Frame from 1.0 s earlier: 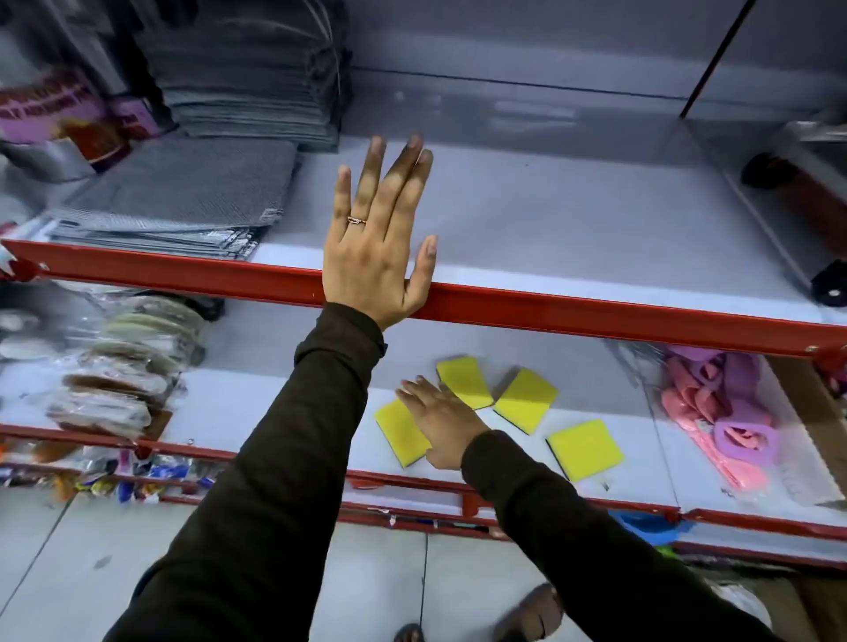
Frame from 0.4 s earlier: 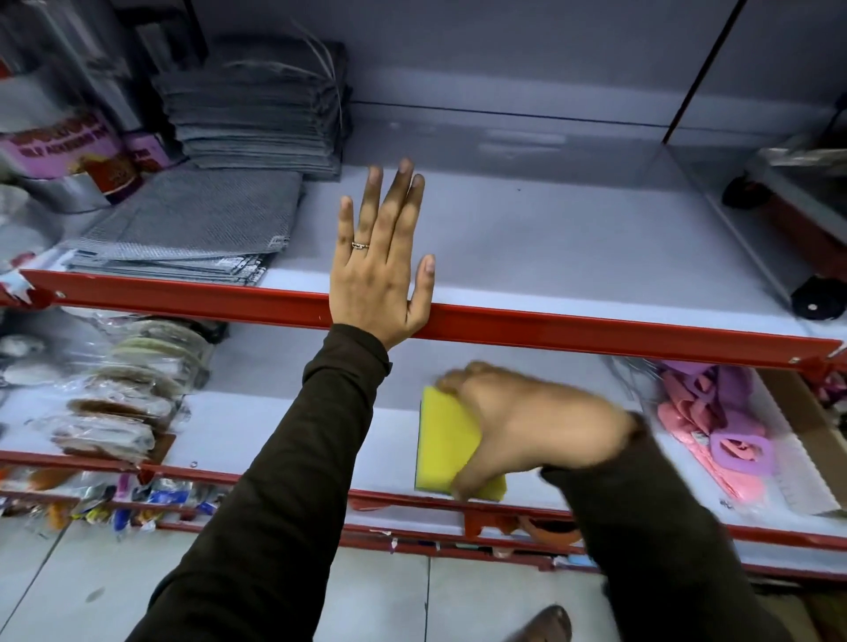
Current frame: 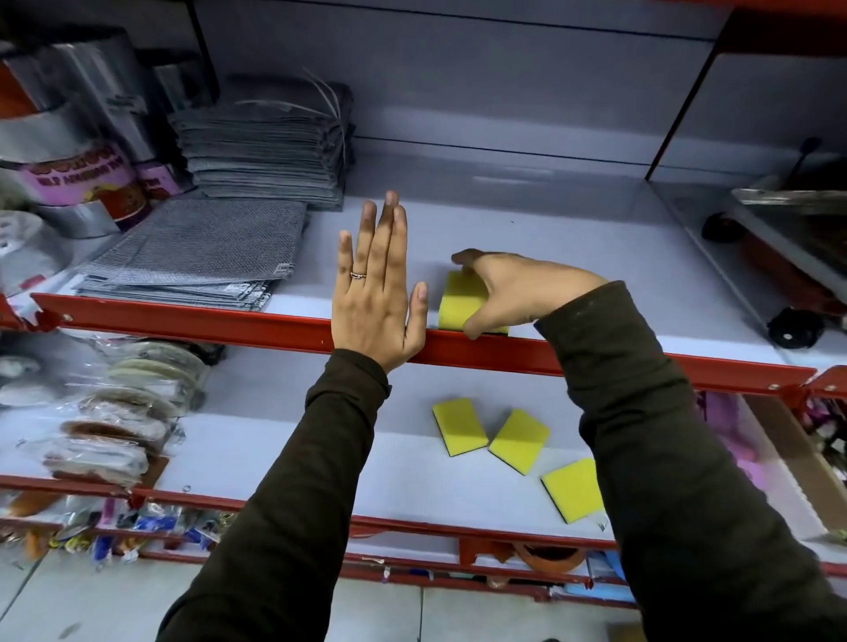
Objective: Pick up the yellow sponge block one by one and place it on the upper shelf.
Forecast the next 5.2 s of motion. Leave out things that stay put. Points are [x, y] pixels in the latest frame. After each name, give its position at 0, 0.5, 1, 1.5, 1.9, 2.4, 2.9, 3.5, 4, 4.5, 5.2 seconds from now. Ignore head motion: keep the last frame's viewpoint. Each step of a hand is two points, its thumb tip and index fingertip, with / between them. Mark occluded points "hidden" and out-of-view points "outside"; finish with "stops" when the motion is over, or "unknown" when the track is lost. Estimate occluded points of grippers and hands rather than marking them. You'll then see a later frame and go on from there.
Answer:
yellow sponge block: [459, 425] [459, 425] [453, 439] [545, 309] stops
yellow sponge block: [519, 441] [519, 441] [519, 441] [519, 441] [519, 441] [515, 438] [495, 422] [601, 311] stops
yellow sponge block: [576, 488] [576, 488] [576, 488] [576, 488] [576, 488] [576, 488] [576, 488] [576, 488] [573, 483] [690, 322] [670, 317]
left hand: [419, 275]/[387, 206] [422, 276]/[395, 208] [425, 275]/[398, 208] [422, 274]/[395, 206] [423, 276]/[399, 208] [424, 276]/[399, 208] [426, 275]/[399, 207] [425, 278]/[397, 208] [426, 278]/[399, 207] [424, 279]/[397, 207] [430, 283]/[403, 214]
right hand: [468, 337]/[459, 255] [471, 418]/[446, 381] [472, 463]/[451, 404] [545, 365]/[530, 258] [541, 329]/[526, 269] [503, 464]/[530, 402] [510, 472]/[481, 347] [613, 339]/[619, 294] [550, 524]/[600, 486] [699, 393]/[691, 275] [609, 353]/[615, 288]

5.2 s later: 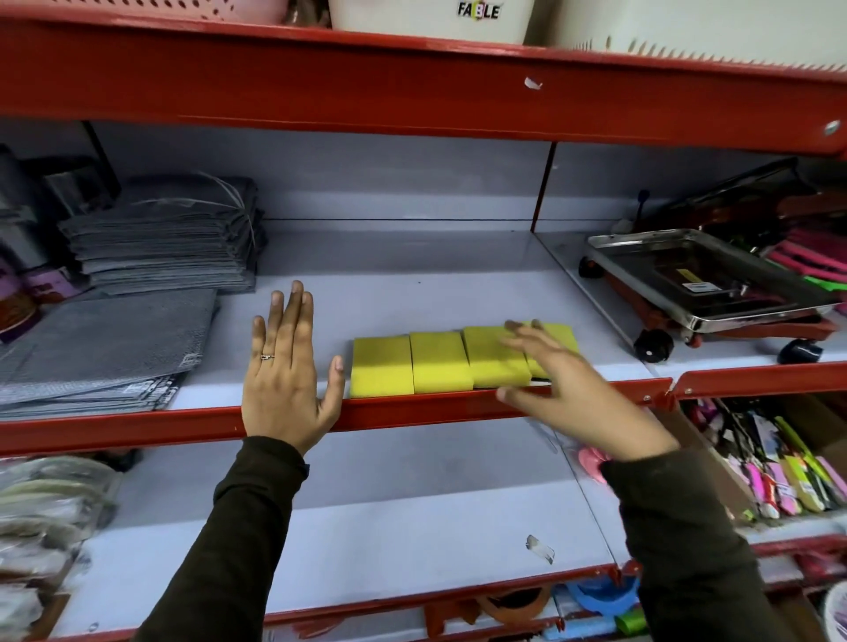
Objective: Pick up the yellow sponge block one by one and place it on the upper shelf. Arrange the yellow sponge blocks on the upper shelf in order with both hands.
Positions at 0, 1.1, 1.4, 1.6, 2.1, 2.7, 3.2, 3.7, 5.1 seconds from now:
left hand: [334, 354]/[300, 296] [368, 399]/[374, 388] [369, 397]/[372, 392] [376, 398]/[377, 393] [386, 377]/[383, 355] [517, 389]/[507, 368] [524, 390]/[502, 377] [518, 394]/[497, 383] [458, 406]/[422, 371]
right hand: [499, 394]/[496, 336] [446, 431]/[420, 373] [454, 430]/[427, 373] [452, 431]/[424, 375] [529, 401]/[506, 339] [582, 407]/[550, 361] [573, 407]/[542, 366] [568, 411]/[536, 369] [552, 414]/[529, 369]

